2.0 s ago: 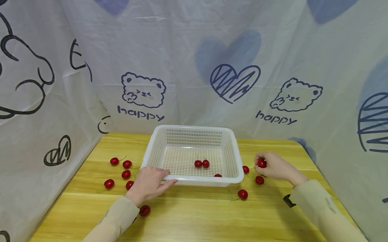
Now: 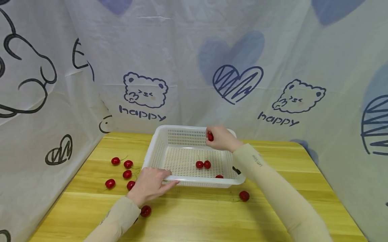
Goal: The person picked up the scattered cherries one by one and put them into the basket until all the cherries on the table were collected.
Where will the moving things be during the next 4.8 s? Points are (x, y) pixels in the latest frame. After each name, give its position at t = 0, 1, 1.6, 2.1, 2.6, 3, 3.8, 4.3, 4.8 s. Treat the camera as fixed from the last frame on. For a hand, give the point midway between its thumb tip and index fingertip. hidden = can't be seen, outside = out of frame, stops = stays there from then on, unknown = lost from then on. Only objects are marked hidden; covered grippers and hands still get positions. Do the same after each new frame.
red cherry: (210, 136) (210, 144) (212, 161) stops
right hand: (206, 139) (208, 148) (211, 151) (211, 152) (213, 150) (218, 148) (235, 150) (254, 157) (256, 174)

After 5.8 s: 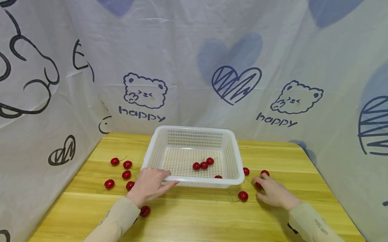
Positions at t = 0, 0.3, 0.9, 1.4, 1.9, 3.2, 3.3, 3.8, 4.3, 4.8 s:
red cherry: (258, 185) (258, 187) (258, 191) (259, 190) (258, 186) (256, 163) (255, 162) (243, 152) (229, 145) (216, 140)
right hand: (250, 184) (249, 186) (251, 190) (253, 190) (252, 187) (247, 165) (246, 164) (235, 155) (222, 147) (211, 143)

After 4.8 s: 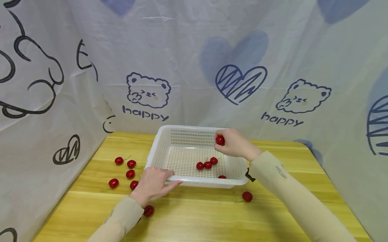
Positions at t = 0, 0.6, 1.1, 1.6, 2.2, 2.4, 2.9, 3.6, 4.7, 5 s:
red cherry: (220, 140) (216, 141) (212, 144) (203, 159) stops
right hand: (215, 143) (211, 145) (208, 147) (205, 149) (208, 147) (210, 147) (221, 148) (241, 157) (257, 172) (257, 174)

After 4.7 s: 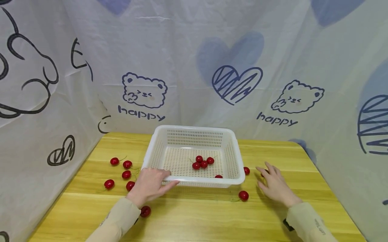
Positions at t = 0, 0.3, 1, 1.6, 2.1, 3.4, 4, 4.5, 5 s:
red cherry: (266, 172) (266, 172) (265, 173) (266, 178) (267, 182) (260, 165) (247, 161) (236, 159) (226, 147)
right hand: (252, 171) (252, 174) (253, 176) (255, 178) (257, 179) (248, 164) (236, 162) (226, 158) (218, 147)

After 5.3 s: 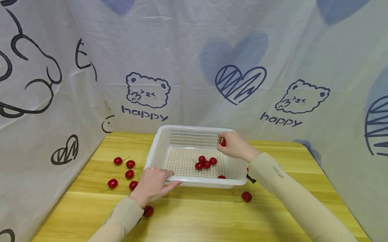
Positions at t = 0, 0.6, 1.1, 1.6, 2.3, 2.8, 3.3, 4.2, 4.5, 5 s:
red cherry: (223, 142) (217, 143) (215, 145) (217, 174) stops
right hand: (217, 144) (213, 146) (212, 148) (213, 150) (217, 149) (232, 149) (248, 155) (246, 170) (242, 171) (242, 174)

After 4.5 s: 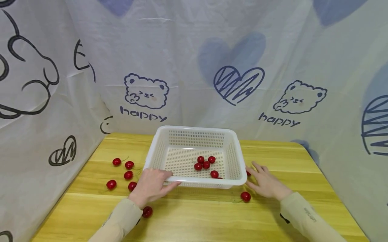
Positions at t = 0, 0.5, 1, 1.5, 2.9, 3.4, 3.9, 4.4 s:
red cherry: (249, 173) (249, 171) (254, 173) (262, 175) (259, 177) (255, 169) (246, 159) (234, 148)
right hand: (240, 171) (241, 174) (245, 176) (249, 178) (250, 177) (245, 169) (235, 160) (224, 150)

